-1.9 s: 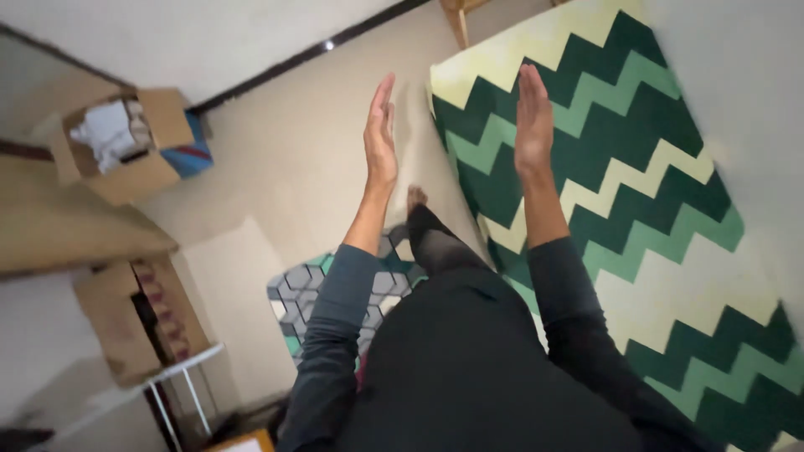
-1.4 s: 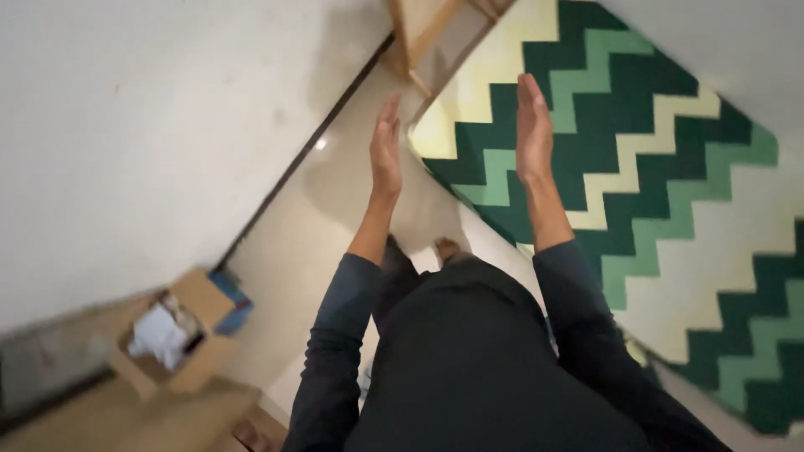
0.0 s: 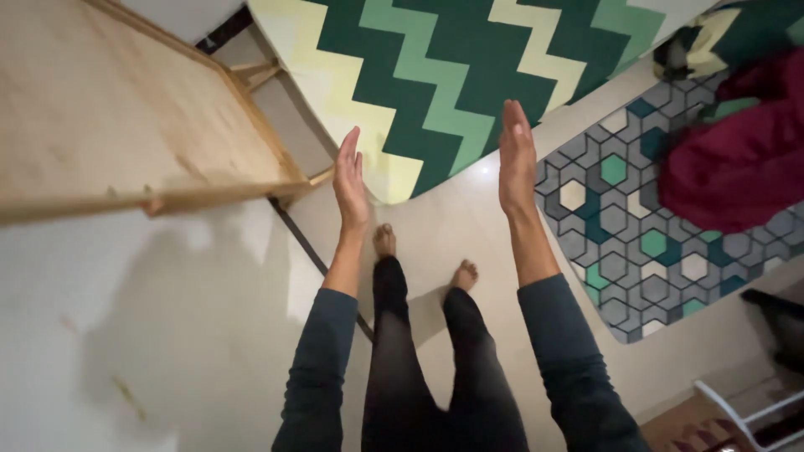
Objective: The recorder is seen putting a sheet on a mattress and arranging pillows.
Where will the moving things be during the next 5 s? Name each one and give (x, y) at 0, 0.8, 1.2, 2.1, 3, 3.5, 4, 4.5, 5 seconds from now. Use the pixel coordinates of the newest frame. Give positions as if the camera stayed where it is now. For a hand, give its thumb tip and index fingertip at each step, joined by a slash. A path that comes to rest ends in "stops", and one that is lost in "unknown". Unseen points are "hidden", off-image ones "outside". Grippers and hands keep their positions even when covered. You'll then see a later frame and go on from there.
green zigzag fitted sheet: (490, 50) (490, 50) (447, 93) (484, 46) (471, 76) (474, 82) (473, 86) (467, 64) (479, 10)
left hand: (342, 155)/(352, 130) (328, 141)/(326, 125) (336, 146)/(327, 134) (445, 83)/(427, 69) (457, 126)/(460, 122) (456, 126)/(460, 125) (457, 121)/(454, 118) (449, 111)/(446, 106) (457, 127)/(454, 127)
right hand: (519, 127)/(516, 102) (437, 123)/(438, 105) (442, 132)/(440, 113) (512, 141)/(519, 126) (484, 147)/(479, 144) (490, 156)/(491, 155) (491, 139)/(501, 139) (488, 134)/(502, 125) (488, 132)/(502, 129)

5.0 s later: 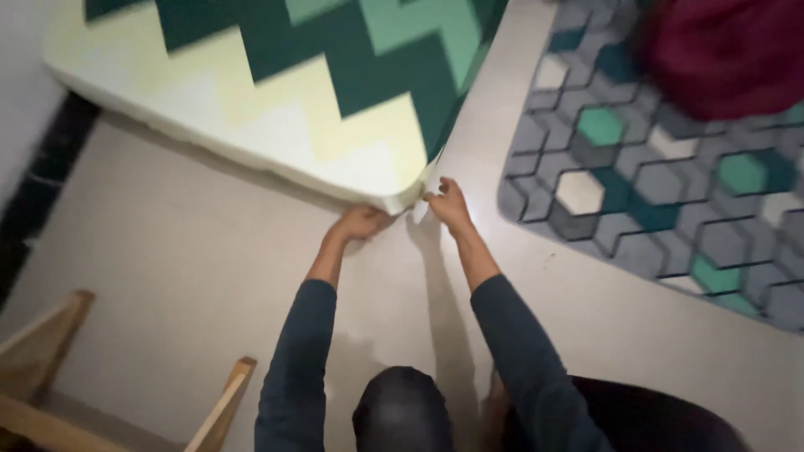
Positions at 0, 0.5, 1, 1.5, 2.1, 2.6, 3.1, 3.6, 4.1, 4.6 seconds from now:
green zigzag fitted sheet: (295, 63) outside stops
left hand: (383, 217)/(382, 218) outside unknown
right hand: (427, 194)/(443, 177) outside unknown

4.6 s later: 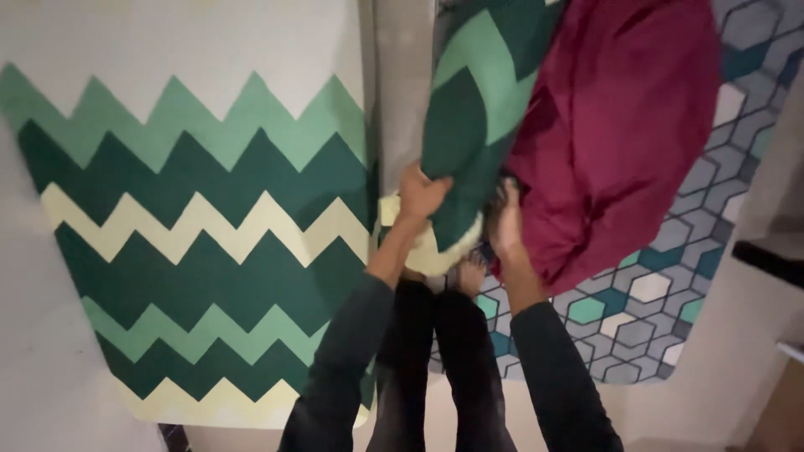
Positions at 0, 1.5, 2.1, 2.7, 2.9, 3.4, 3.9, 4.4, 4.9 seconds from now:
green zigzag bolster: (490, 82) outside outside hidden hidden hidden outside outside outside

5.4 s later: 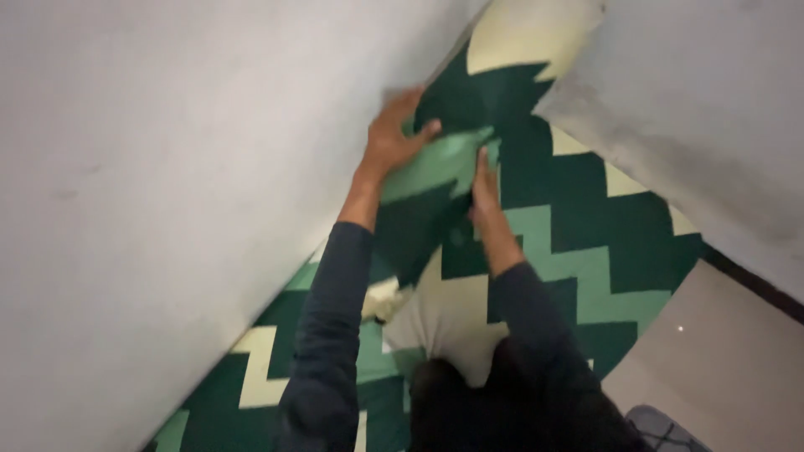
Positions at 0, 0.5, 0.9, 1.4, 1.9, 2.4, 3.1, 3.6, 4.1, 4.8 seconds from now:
green zigzag bolster: (452, 151) (422, 172) stops
left hand: (441, 134)/(423, 93) (413, 176)/(388, 147) (403, 180)/(403, 158) (450, 232)/(453, 201) (526, 390)/(520, 325) outside outside outside outside outside
right hand: (488, 147)/(484, 149) (466, 153)/(475, 142) (483, 159)/(484, 142) (547, 215)/(531, 188) (701, 365)/(649, 304) outside unknown

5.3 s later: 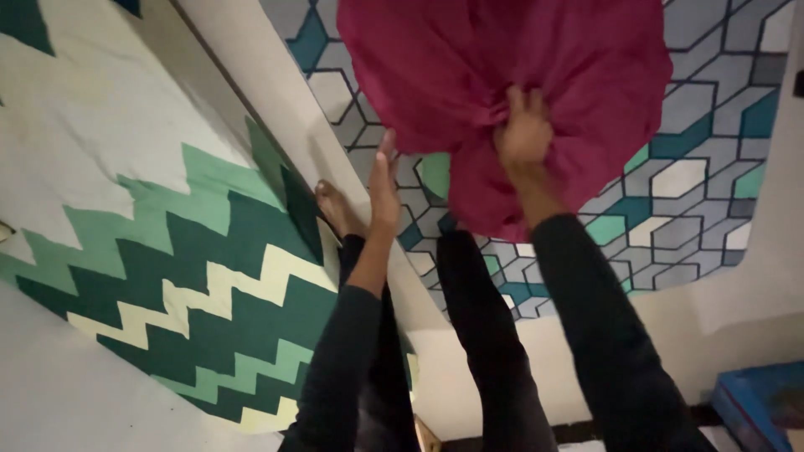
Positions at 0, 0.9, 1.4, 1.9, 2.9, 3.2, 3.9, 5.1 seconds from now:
maroon blanket: (502, 94) (610, 217) (555, 187) stops
green zigzag rectangular pillow: (435, 173) (500, 77) (472, 88) (192, 125) outside outside outside outside
left hand: (376, 154)/(387, 130) (470, 115)/(424, 103) (384, 170)/(390, 157) (84, 312)/(107, 294) outside unknown
right hand: (498, 133)/(513, 88) (606, 257)/(656, 243) (623, 122)/(599, 113) outside/(117, 133) unknown

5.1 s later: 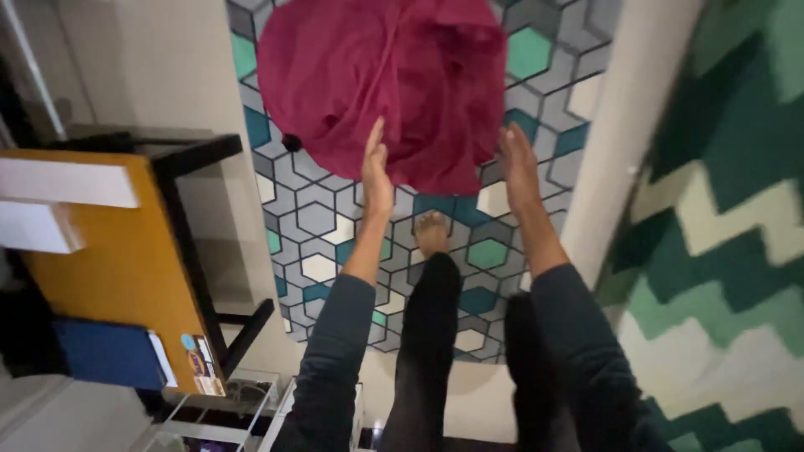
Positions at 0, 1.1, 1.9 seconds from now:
maroon blanket: (383, 85) (595, 174) hidden
left hand: (379, 146)/(380, 119) (735, 233)/(699, 224) unknown
right hand: (515, 132)/(511, 121) (700, 250)/(691, 223) unknown

